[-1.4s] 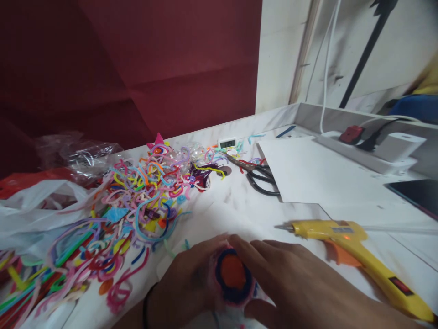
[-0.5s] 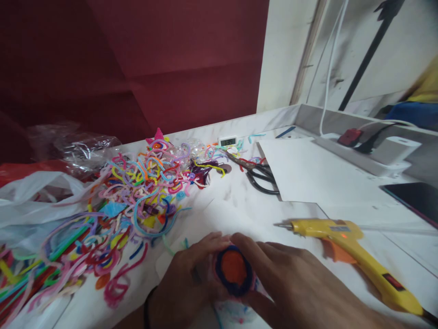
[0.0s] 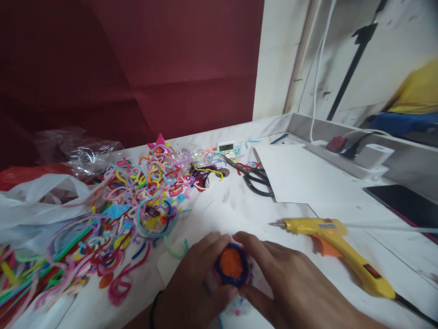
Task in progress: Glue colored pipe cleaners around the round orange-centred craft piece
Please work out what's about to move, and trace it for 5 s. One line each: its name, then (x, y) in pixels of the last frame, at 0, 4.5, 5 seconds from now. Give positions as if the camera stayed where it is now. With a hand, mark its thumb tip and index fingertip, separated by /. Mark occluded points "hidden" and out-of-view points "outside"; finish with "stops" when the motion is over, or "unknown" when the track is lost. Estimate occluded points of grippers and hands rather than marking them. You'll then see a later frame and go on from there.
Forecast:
round orange-centred craft piece: (232, 265) (233, 271) (235, 274)
left hand: (236, 295)/(229, 240) (229, 281)/(242, 246) (231, 280)/(243, 246)

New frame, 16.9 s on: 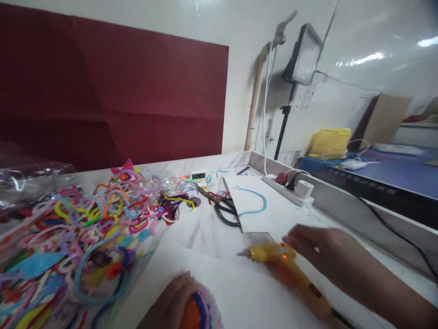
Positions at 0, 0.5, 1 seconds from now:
right hand: (283, 237)/(292, 251) (242, 189)/(244, 184) (235, 188)/(236, 186)

